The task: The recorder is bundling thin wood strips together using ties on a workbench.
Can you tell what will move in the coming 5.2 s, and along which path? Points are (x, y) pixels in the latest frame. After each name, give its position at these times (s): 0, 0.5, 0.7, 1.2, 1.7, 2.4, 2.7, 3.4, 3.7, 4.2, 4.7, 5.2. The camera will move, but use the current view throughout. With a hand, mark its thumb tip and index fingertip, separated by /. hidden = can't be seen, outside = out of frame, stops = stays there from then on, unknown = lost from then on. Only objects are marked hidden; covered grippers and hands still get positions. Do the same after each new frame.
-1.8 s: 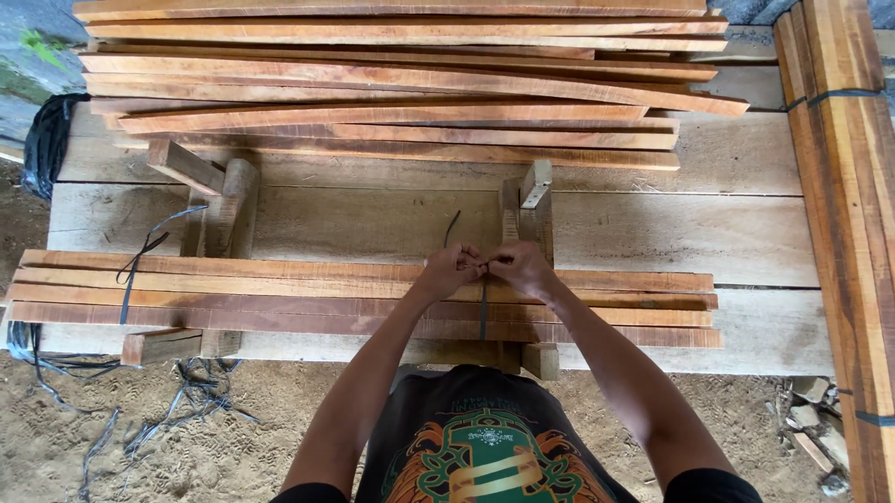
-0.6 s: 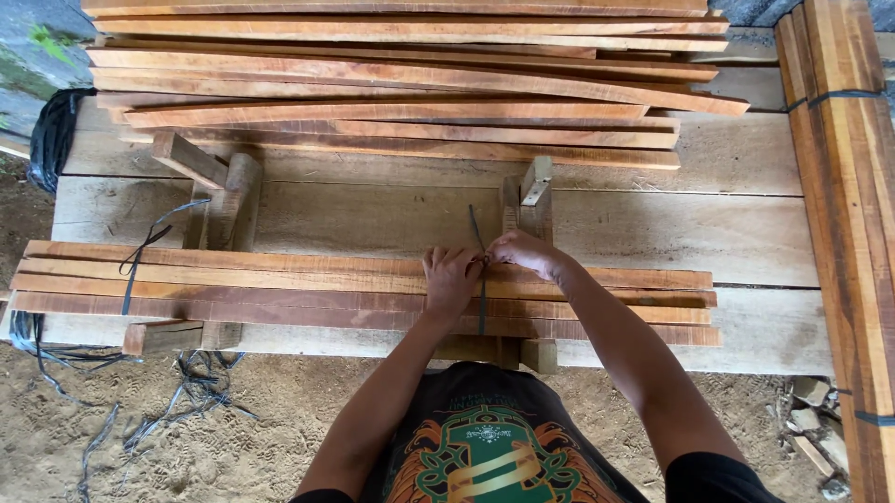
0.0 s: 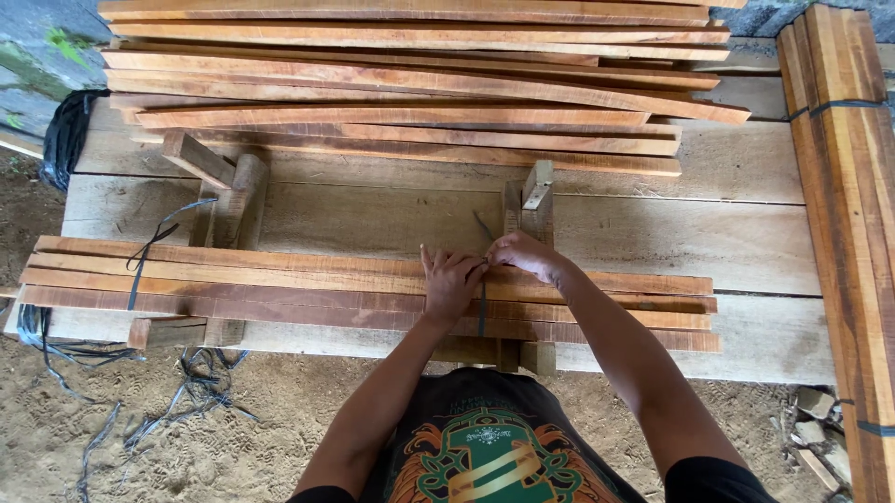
tied bundle of wood strips: (372, 292) (372, 292) (372, 292) (372, 292) (389, 294) (376, 284) (384, 249) (387, 211) (391, 224) (394, 219) (391, 282) (388, 245)
left hand: (487, 264)/(480, 263) (479, 276)/(477, 290) (481, 284)/(477, 298) (421, 294)/(432, 274) (285, 290)/(283, 258) (266, 305)/(299, 260) (272, 260)/(284, 239) (285, 229)/(271, 200) (294, 234)/(282, 202) (300, 234)/(288, 202) (291, 294)/(280, 265) (292, 245)/(292, 214)
right hand: (486, 261)/(488, 261) (494, 250)/(496, 247) (496, 247)/(493, 248) (480, 246)/(489, 230) (433, 290)/(453, 268) (459, 314)/(439, 264) (453, 277)/(456, 236) (456, 240)/(474, 213) (450, 239)/(469, 214) (449, 241)/(472, 216) (459, 305)/(472, 278) (439, 263)/(454, 224)

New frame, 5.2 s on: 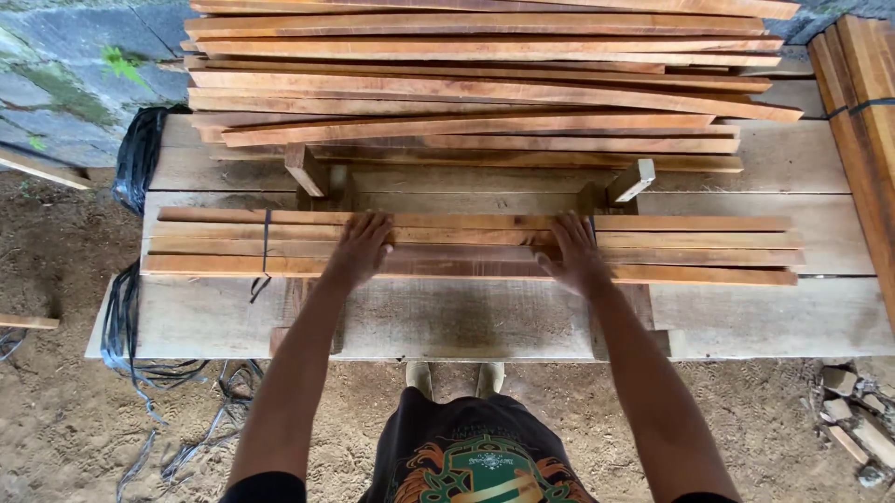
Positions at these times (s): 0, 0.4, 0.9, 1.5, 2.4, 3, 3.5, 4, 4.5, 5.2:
tied bundle of wood strips: (474, 246) (474, 244) (475, 237) (473, 228) (480, 265) (478, 233) (480, 231) (477, 276) (476, 260) (476, 242)
left hand: (388, 248)/(390, 218) (408, 270)/(395, 220) (383, 261)/(398, 215) (374, 255)/(406, 210) (389, 285)/(383, 255) (387, 250)/(379, 220) (393, 252)/(385, 220) (389, 290)/(384, 258) (407, 259)/(395, 222) (396, 270)/(409, 220)
right hand: (538, 258)/(553, 220) (521, 280)/(537, 224) (539, 261)/(537, 214) (547, 261)/(537, 208) (551, 285)/(562, 260) (546, 251)/(561, 225) (544, 248)/(556, 226) (546, 293)/(558, 271) (531, 264)/(546, 226) (538, 274)/(529, 222)

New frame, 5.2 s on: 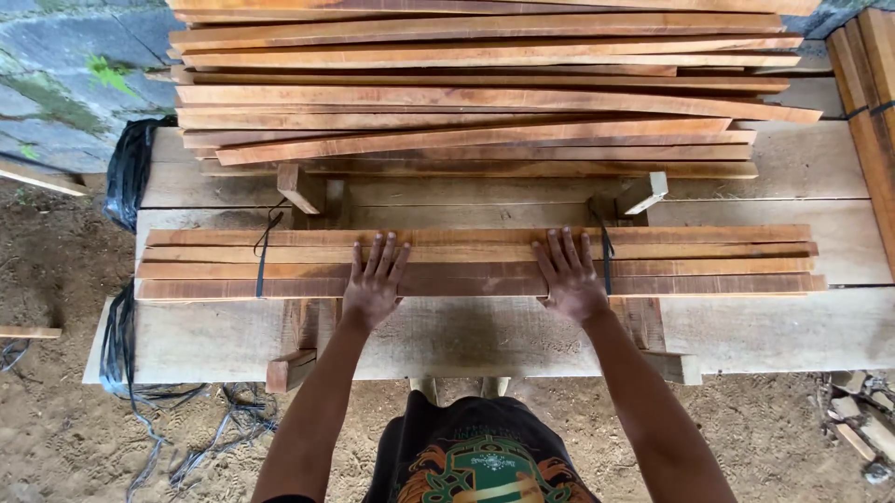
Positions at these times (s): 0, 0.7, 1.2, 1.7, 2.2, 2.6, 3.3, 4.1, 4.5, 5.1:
tied bundle of wood strips: (478, 263) (484, 246) (489, 250) (494, 256) (546, 257) (645, 265) outside outside outside outside
left hand: (397, 290)/(409, 242) (416, 278)/(411, 235) (438, 270)/(433, 282) (427, 271)/(429, 270) (483, 259)/(463, 236) (572, 267)/(537, 231) outside outside outside outside
right hand: (542, 293)/(532, 242) (528, 261)/(536, 226) (511, 203)/(526, 214) (508, 221)/(543, 244) (626, 234)/(661, 210) (772, 293)/(815, 281) outside outside outside outside

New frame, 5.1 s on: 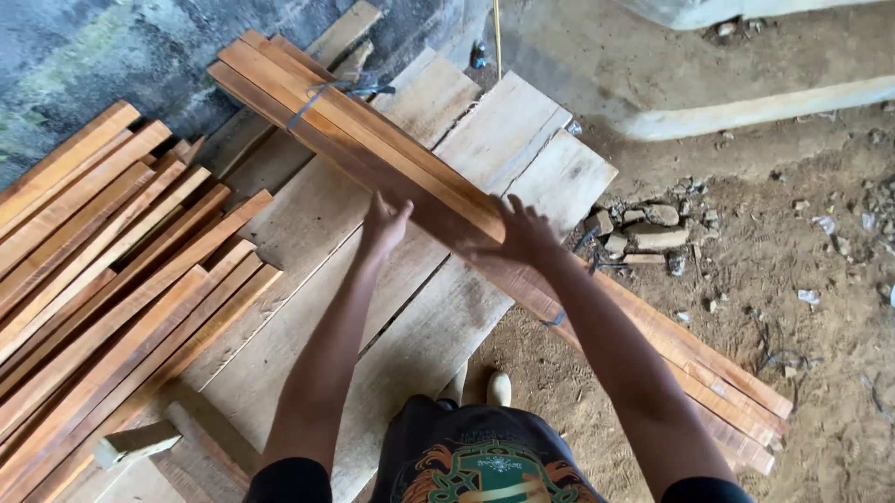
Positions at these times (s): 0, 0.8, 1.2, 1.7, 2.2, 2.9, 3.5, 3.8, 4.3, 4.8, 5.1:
tied bundle of wood strips: (482, 238) (482, 237) (482, 245) (484, 239) (494, 241) (146, 179) stops
left hand: (421, 202)/(379, 192) (419, 216)/(388, 203) (418, 219)/(387, 204) (468, 264)/(460, 233) (466, 265)/(462, 235) (330, 406)/(315, 374) outside outside outside outside outside
right hand: (477, 253)/(491, 195) (456, 270)/(466, 202) (455, 275)/(465, 206) (467, 270)/(465, 232) (471, 276)/(470, 231) (354, 382)/(350, 334) outside outside outside outside outside

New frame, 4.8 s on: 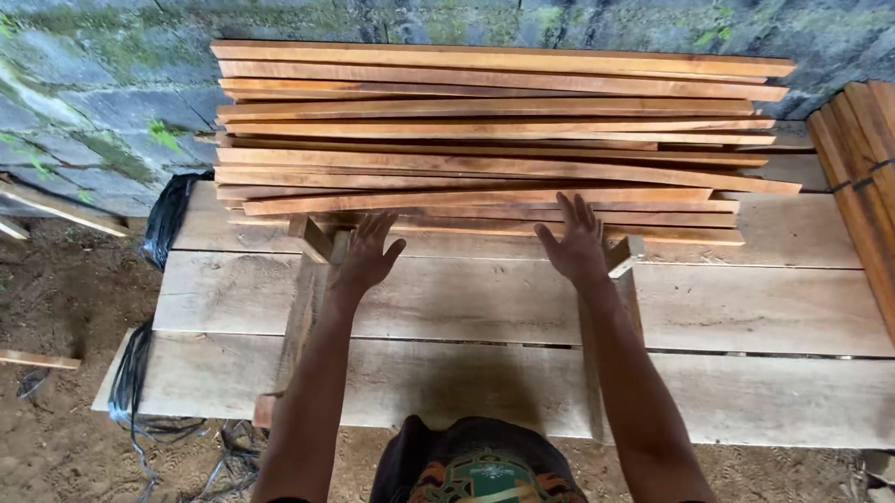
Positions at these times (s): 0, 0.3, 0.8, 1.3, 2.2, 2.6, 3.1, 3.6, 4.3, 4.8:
single thin wood strip: (503, 59) (503, 59) (503, 59) (486, 76) (495, 147) (473, 249) (480, 284) (481, 280) (467, 285) (475, 290)
left hand: (403, 243)/(398, 214) (397, 200)/(393, 172) (397, 98)/(399, 80) (397, 85)/(393, 52) (398, 142)/(377, 113) (381, 251)/(354, 242) (396, 285)/(379, 267) (390, 278)/(382, 256) (381, 285)/(374, 264) (378, 294)/(371, 286)
right hand: (536, 228)/(557, 194) (537, 197)/(557, 162) (551, 96)/(563, 63) (551, 83)/(563, 46) (554, 141)/(576, 112) (543, 251)/(571, 233) (524, 292)/(547, 275) (529, 285)/(540, 265) (529, 297)/(540, 274) (536, 311)/(543, 296)

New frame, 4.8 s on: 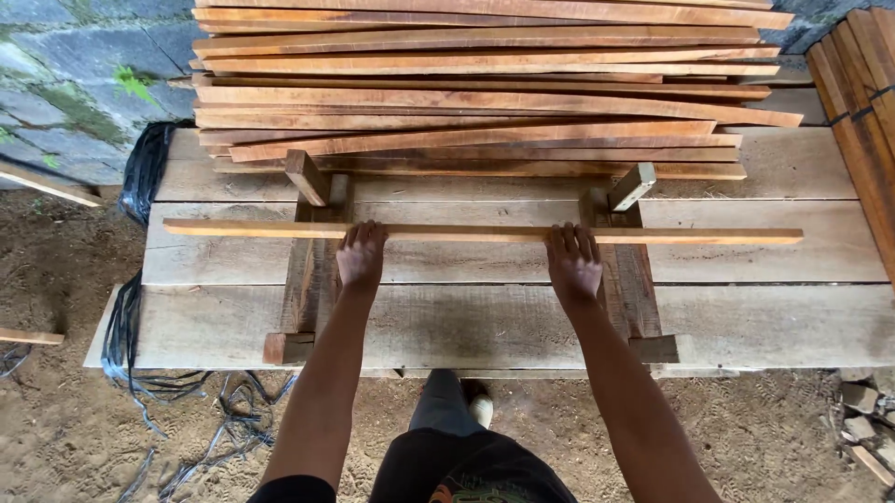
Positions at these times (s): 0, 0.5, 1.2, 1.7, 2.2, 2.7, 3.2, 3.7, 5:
single thin wood strip: (480, 233) (481, 234) (480, 252) (486, 254) (477, 264) (481, 273) (481, 280) (475, 292) (471, 322)
left hand: (387, 235)/(380, 226) (379, 237)/(376, 231) (385, 251)/(376, 244) (384, 256)/(383, 243) (386, 265)/(380, 263) (389, 276)/(383, 272) (385, 275)/(381, 271) (379, 289)/(378, 284) (379, 317)/(375, 299)
right hand: (545, 239)/(552, 223) (553, 240)/(552, 228) (554, 256)/(553, 245) (556, 254)/(556, 247) (554, 268)/(553, 258) (555, 282)/(560, 268) (556, 281)/(555, 271) (556, 297)/(559, 279) (563, 325)/(563, 307)

